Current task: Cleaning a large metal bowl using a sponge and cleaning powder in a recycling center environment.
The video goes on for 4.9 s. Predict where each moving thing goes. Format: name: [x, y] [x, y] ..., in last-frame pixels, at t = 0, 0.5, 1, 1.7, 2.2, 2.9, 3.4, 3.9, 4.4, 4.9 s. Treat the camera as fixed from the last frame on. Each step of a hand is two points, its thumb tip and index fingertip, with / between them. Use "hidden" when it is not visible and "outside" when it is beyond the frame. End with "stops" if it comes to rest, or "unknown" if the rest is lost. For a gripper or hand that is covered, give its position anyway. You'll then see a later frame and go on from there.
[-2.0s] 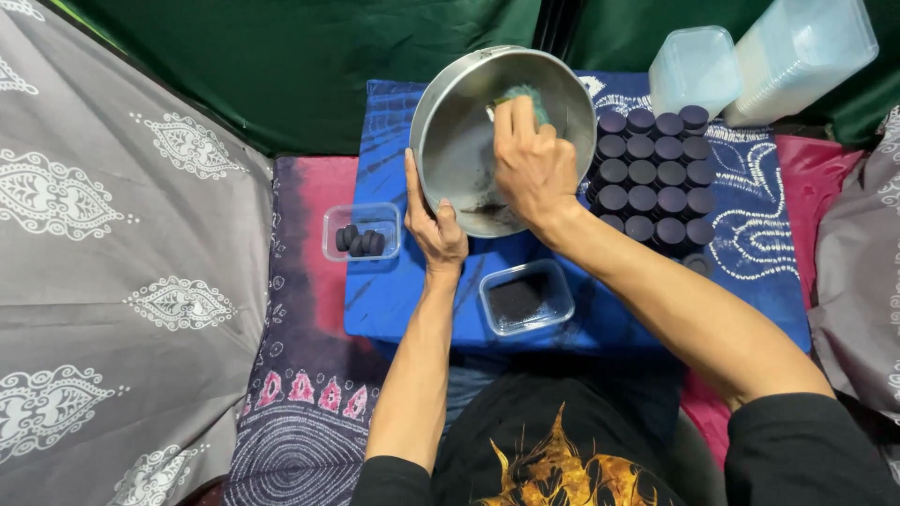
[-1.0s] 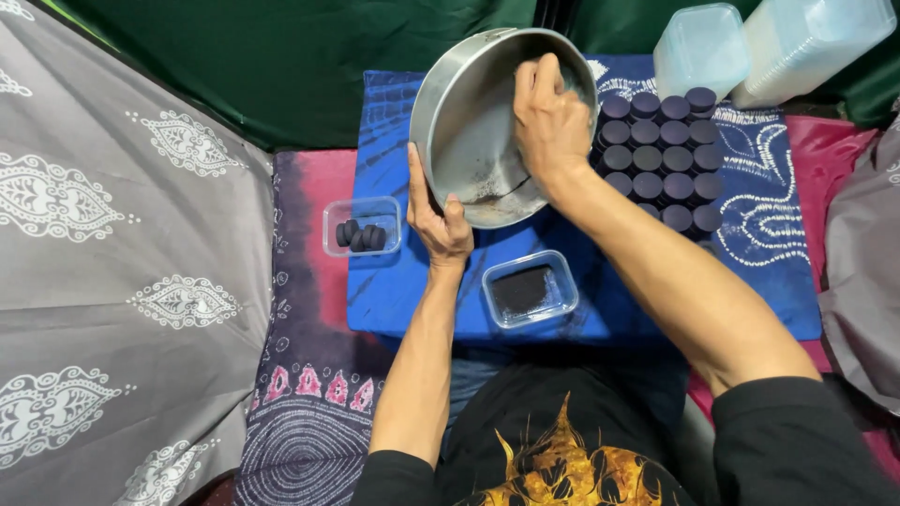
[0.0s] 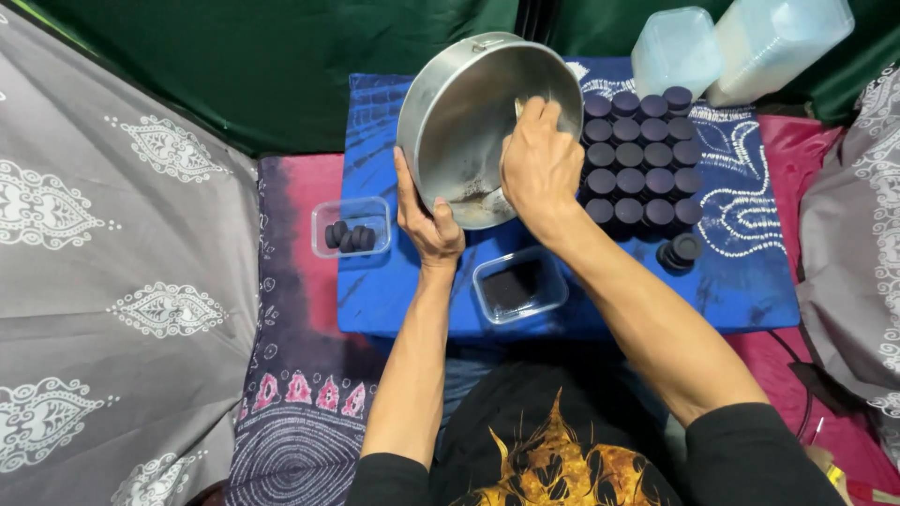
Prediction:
large round metal pan: [491, 131] [493, 132] [500, 131] [491, 129] [493, 136] [493, 132] [496, 135] [504, 137] [508, 138] [512, 135]
green-bristled brush with gold band: [523, 110] [520, 87] [507, 168] [488, 177] [509, 110] [451, 137] [465, 157] [474, 194] [461, 189] [482, 205]
left hand: [445, 200]/[402, 151] [450, 199]/[406, 151] [447, 202]/[407, 152] [442, 198]/[401, 150] [439, 197]/[401, 148] [436, 193]/[401, 148] [431, 188]/[402, 148] [434, 194]/[408, 149] [439, 197]/[411, 152] [445, 197]/[415, 152]
right hand: [523, 134]/[534, 119] [531, 97]/[523, 73] [516, 191]/[527, 183] [502, 194]/[509, 187] [530, 114]/[519, 98] [457, 146]/[457, 134] [477, 169]/[478, 153] [491, 200]/[486, 185] [472, 195]/[461, 173] [494, 187]/[488, 184]

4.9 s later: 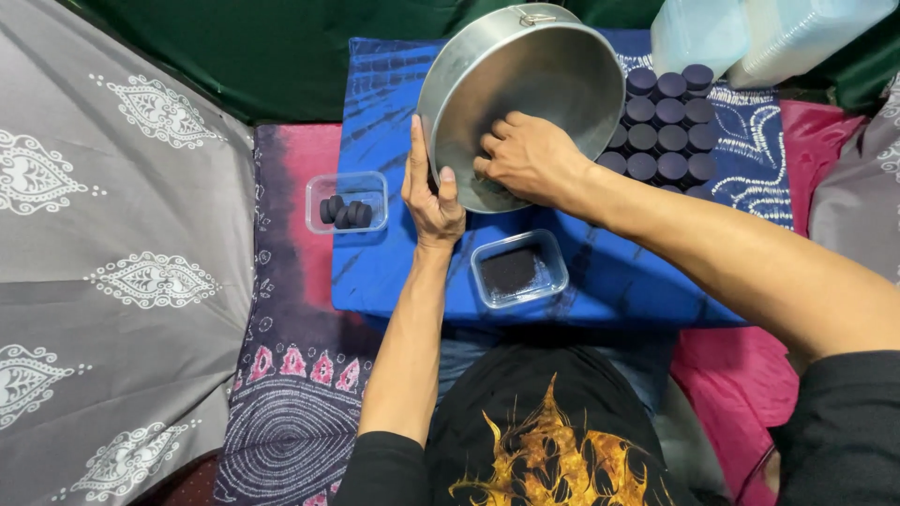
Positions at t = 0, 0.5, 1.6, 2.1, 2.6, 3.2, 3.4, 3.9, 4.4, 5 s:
green-bristled brush with gold band: [487, 183] [529, 133] [514, 166] [499, 101] [479, 168] [477, 178] [477, 160] [497, 163] [533, 137] [543, 138]
right hand: [500, 164]/[494, 161] [550, 117]/[527, 102] [530, 153]/[517, 146] [522, 116]/[515, 89] [493, 174]/[482, 152] [490, 187]/[485, 166] [485, 174]/[484, 149] [504, 181]/[500, 154] [531, 156]/[546, 135] [542, 158]/[560, 149]

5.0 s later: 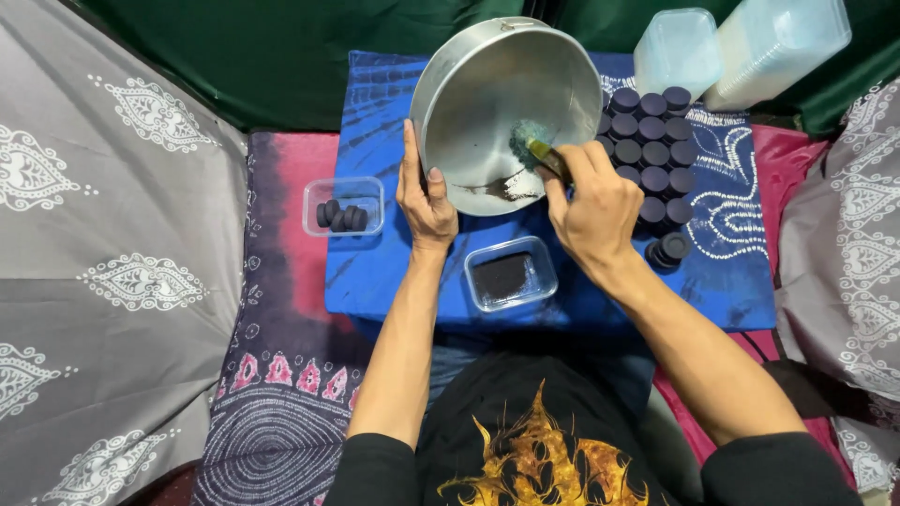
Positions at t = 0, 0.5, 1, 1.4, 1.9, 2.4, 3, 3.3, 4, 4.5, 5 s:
large round metal pan: [506, 117] [507, 116] [505, 116] [504, 116] [502, 116] [498, 109] [495, 117] [490, 128] [521, 192] [528, 253] [536, 256]
green-bristled brush with gold band: [539, 149] [547, 142] [541, 153] [509, 190] [550, 203] [653, 284] [661, 275] [746, 266] [749, 274] stops
left hand: [435, 171]/[410, 124] [435, 170]/[410, 122] [435, 170]/[409, 125] [431, 170]/[407, 123] [433, 170]/[408, 124] [423, 165]/[398, 120] [396, 187]/[370, 129] [395, 212]/[370, 155] [420, 285]/[383, 206] [379, 289]/[364, 176] [426, 245]/[475, 188]
right hand: [537, 167]/[555, 159] [541, 162]/[562, 160] [532, 171]/[552, 168] [518, 210]/[531, 203] [561, 218]/[571, 216] [650, 294]/[665, 282] [666, 289]/[674, 281] [747, 289]/[757, 284] [592, 261]/[657, 175] [572, 234]/[617, 184] [585, 234]/[625, 182]

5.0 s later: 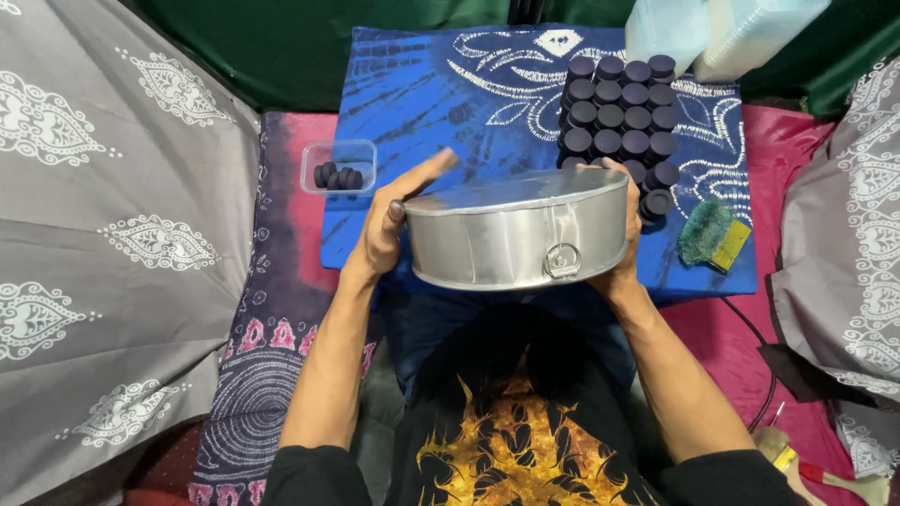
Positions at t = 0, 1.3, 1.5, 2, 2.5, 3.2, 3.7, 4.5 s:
large round metal pan: [516, 229] [475, 234] [471, 234] [475, 235] [478, 238] [478, 219] [498, 147] [466, 163]
left hand: [398, 205]/[455, 158] [383, 222]/[357, 185] [384, 240]/[356, 189] [384, 255]/[359, 191] [391, 255]/[361, 191] [369, 222]/[358, 171] [396, 186]/[399, 155] [381, 212]/[392, 204]
right hand: [564, 208]/[602, 156] [624, 224]/[593, 162] [639, 217]/[621, 164] [618, 220]/[574, 167] [656, 217]/[654, 159] [576, 225]/[585, 171] [616, 199]/[625, 164] [701, 218]/[814, 223]

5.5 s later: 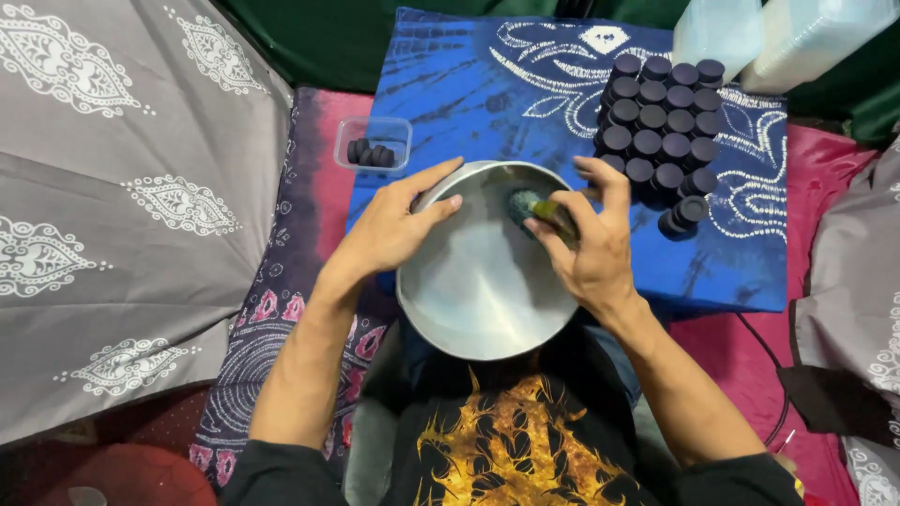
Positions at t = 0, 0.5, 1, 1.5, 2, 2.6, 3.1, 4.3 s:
large round metal pan: [492, 260] [511, 258] [495, 235] [513, 255] [511, 261] [513, 267] [514, 259] [498, 249]
green-bristled brush with gold band: [540, 209] [473, 203] [495, 193] [500, 191] [486, 195] [502, 205] [483, 219] [499, 196]
left hand: [457, 204]/[465, 165] [435, 242]/[447, 177] [405, 245]/[406, 175] [423, 261]/[429, 194] [424, 268]/[429, 199] [429, 266]/[435, 200] [435, 250]/[432, 197] [414, 242]/[405, 198]
right hand: [528, 214]/[554, 202] [467, 222]/[449, 211] [509, 203]/[497, 185] [514, 175]/[512, 174] [491, 181]/[494, 180] [499, 208]/[493, 196] [480, 229]/[480, 221] [505, 212]/[504, 206]

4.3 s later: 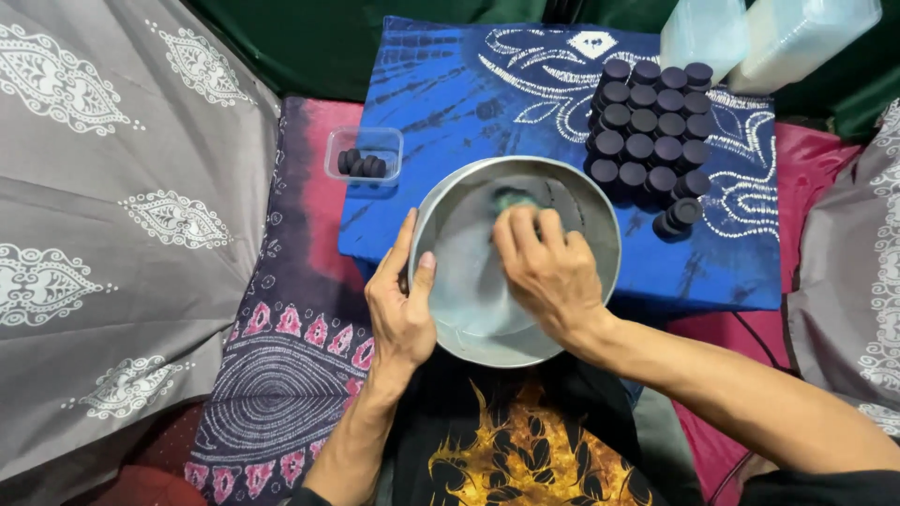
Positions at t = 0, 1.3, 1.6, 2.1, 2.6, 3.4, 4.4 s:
large round metal pan: [515, 261] [511, 284] [524, 296] [547, 300] [552, 296] [551, 283] [556, 292]
green-bristled brush with gold band: [513, 207] [554, 247] [540, 249] [530, 234] [521, 237] [545, 222] [510, 250]
left hand: [430, 257]/[417, 211] [441, 286]/[415, 240] [454, 254]/[471, 205] [462, 277]/[478, 218] [466, 282]/[478, 217] [461, 280]/[467, 219] [475, 278]/[484, 212]
right hand: [520, 223]/[517, 216] [575, 257]/[563, 232] [550, 266]/[521, 249] [509, 231]/[504, 224] [498, 244]/[495, 235] [531, 220]/[524, 203] [495, 269]/[482, 264]

